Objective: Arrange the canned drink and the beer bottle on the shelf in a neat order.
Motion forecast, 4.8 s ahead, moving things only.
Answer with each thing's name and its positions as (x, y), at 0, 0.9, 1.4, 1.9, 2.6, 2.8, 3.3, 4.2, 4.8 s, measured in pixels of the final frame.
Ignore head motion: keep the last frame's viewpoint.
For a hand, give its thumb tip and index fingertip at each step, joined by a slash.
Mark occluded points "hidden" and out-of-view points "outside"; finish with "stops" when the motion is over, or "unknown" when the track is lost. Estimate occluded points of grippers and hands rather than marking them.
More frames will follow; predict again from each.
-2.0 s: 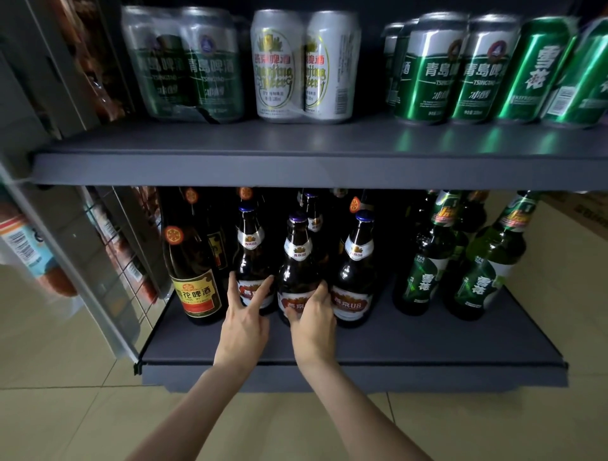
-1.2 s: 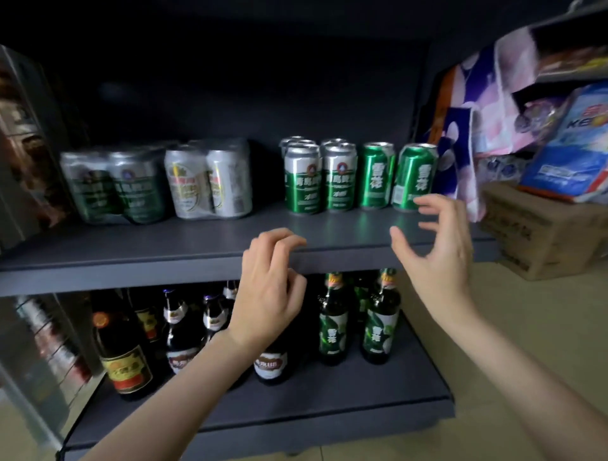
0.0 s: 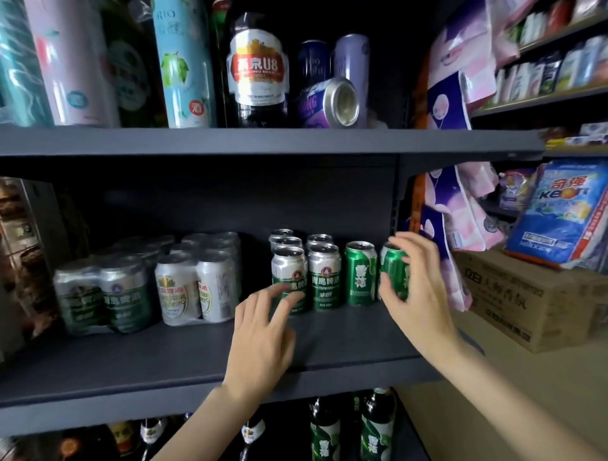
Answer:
tall purple grape RIO Strong can: (328, 105) (352, 105) hidden hidden outside outside outside outside outside
left hand: (283, 324)/(298, 291) (243, 110)/(252, 97) outside outside outside outside outside outside outside
right hand: (384, 269)/(388, 233) (339, 115)/(344, 89) unknown

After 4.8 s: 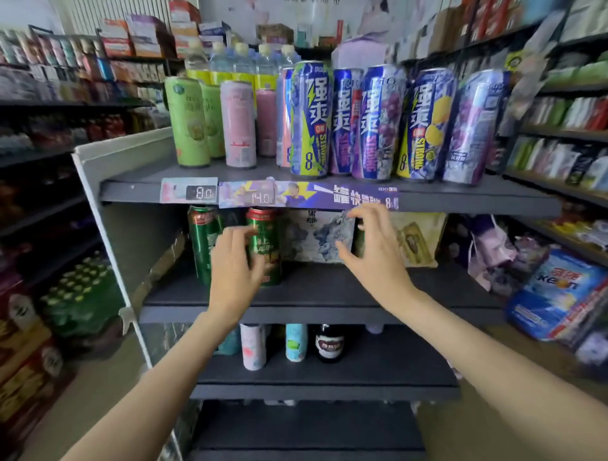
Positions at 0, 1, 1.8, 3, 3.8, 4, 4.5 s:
pink peach RIO can: (253, 346) (253, 346) (253, 335) (150, 192) (168, 123) (165, 123) hidden
light teal RIO can: (296, 342) (296, 342) (295, 333) (272, 191) (237, 127) (231, 124) hidden
left hand: (254, 252)/(254, 234) (199, 309)/(199, 292) (266, 352)/(240, 331) (197, 221)/(162, 188) (192, 136)/(166, 126) (173, 140)/(130, 109) (271, 337)/(272, 322)
right hand: (339, 241)/(347, 218) (265, 274)/(291, 252) (285, 346)/(307, 310) (241, 217)/(274, 152) (214, 128)/(255, 110) (237, 124)/(272, 106) (337, 352)/(349, 343)

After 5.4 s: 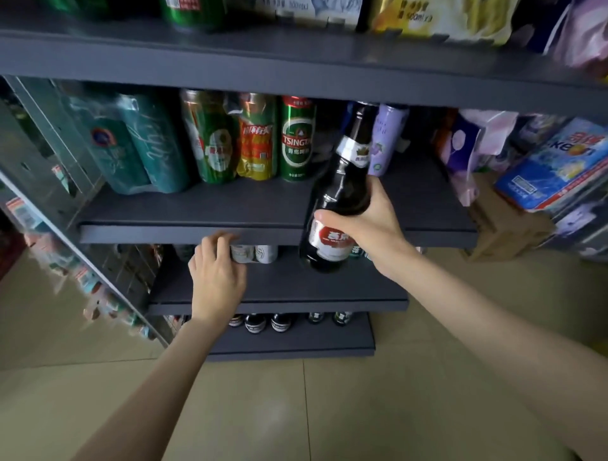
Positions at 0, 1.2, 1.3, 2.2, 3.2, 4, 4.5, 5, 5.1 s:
Yanjing U8 beer bottle with green cap: (339, 198) (310, 330) (308, 328) (302, 319) (302, 328) stops
dark blue RIO Light can: hidden hidden hidden hidden (349, 150) (349, 150) (349, 150) (354, 137) (354, 148)
lavender grape RIO Light can: (386, 139) (386, 139) (386, 139) (386, 139) (386, 139) (386, 139) (382, 142) (412, 163) (417, 171)
left hand: (235, 262)/(232, 242) (287, 332)/(270, 315) (287, 328)/(270, 311) (289, 320)/(269, 306) (319, 315)/(329, 304) (286, 185)/(296, 153) (335, 188)/(326, 165) (367, 143)/(338, 130) (369, 146)/(346, 130)
right hand: (316, 215)/(342, 184) (299, 340)/(315, 318) (296, 338)/(313, 317) (293, 329)/(312, 315) (365, 290)/(375, 269) (396, 186)/(394, 164) (364, 160)/(394, 144) (391, 188)/(412, 161) (398, 196)/(417, 167)

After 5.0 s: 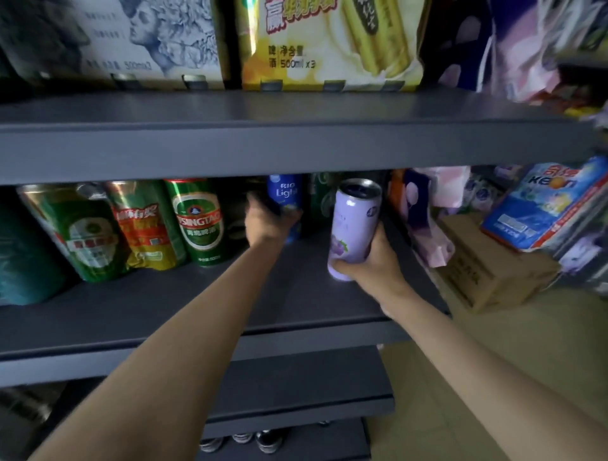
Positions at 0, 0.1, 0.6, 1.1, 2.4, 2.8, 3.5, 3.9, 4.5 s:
dark blue RIO Light can: (286, 202) (288, 215) (292, 299) hidden hidden hidden hidden hidden hidden
lavender grape RIO Light can: (352, 229) (358, 240) (394, 298) hidden hidden hidden hidden hidden hidden
tall green beer can with red top: outside outside outside outside outside outside outside outside (243, 367)
left hand: (298, 209)/(265, 197) (302, 212)/(274, 195) (312, 347)/(293, 302) unknown
right hand: (327, 264)/(352, 226) (337, 274)/(356, 234) (370, 356)/(385, 295) unknown

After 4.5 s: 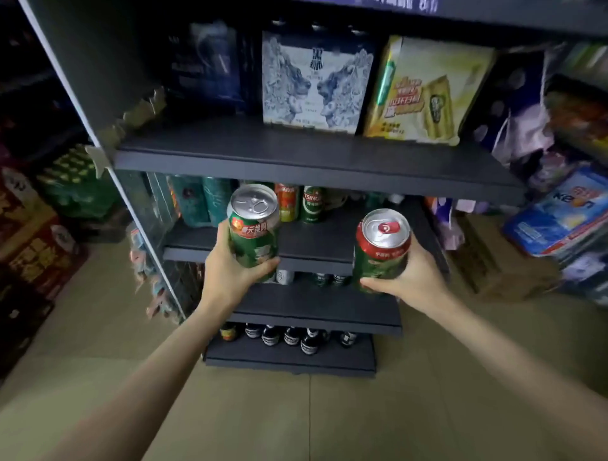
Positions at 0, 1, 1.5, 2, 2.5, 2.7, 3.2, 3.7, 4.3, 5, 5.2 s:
tall green Snow beer can: (254, 231) (290, 222) (366, 220) (365, 210) (370, 200) (370, 199) (388, 199) (387, 214) stops
tall green beer can with red top: (381, 251) (341, 206) (341, 206) (341, 206) (341, 203) (341, 203) (346, 201) (344, 212) stops
left hand: (280, 263)/(250, 224) (307, 243)/(286, 217) (379, 239)/(359, 215) (343, 234)/(323, 218) (340, 229)/(321, 219) (341, 229)/(322, 219) (341, 226)/(326, 214) (334, 271)/(334, 261) (269, 338)/(266, 328) (370, 173)/(370, 151) (433, 35)/(447, 2)
right hand: (359, 284)/(377, 234) (350, 248)/(363, 233) (372, 266)/(381, 240) (354, 240)/(373, 219) (359, 230)/(381, 211) (354, 227)/(377, 207) (367, 224)/(393, 212) (376, 240)/(387, 232) (367, 344)/(375, 328) (572, 169)/(576, 128) outside

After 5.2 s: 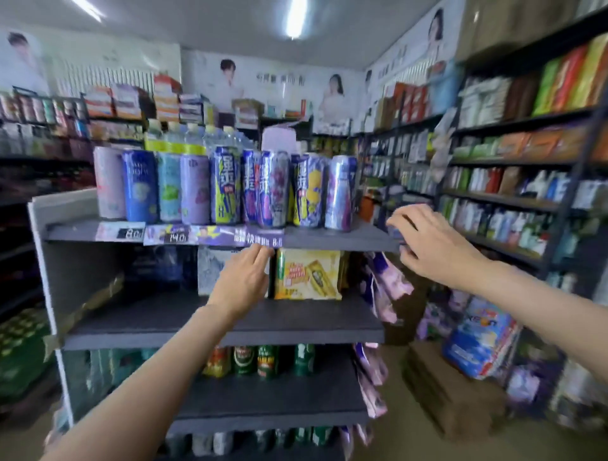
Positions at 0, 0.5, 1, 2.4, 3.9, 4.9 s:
tall lime-green fruit RIO Strong can: hidden hidden hidden (345, 184) (351, 189) (363, 176)
left hand: (260, 273)/(268, 256) (276, 181)/(273, 168) (322, 168)/(318, 164) (355, 205)/(330, 184) (354, 207)/(330, 187) (316, 199)/(310, 191)
right hand: (407, 250)/(396, 226) (343, 182)/(364, 155) (355, 194)/(357, 182) (339, 207)/(344, 196) (342, 209)/(349, 196) (349, 208)/(344, 192)

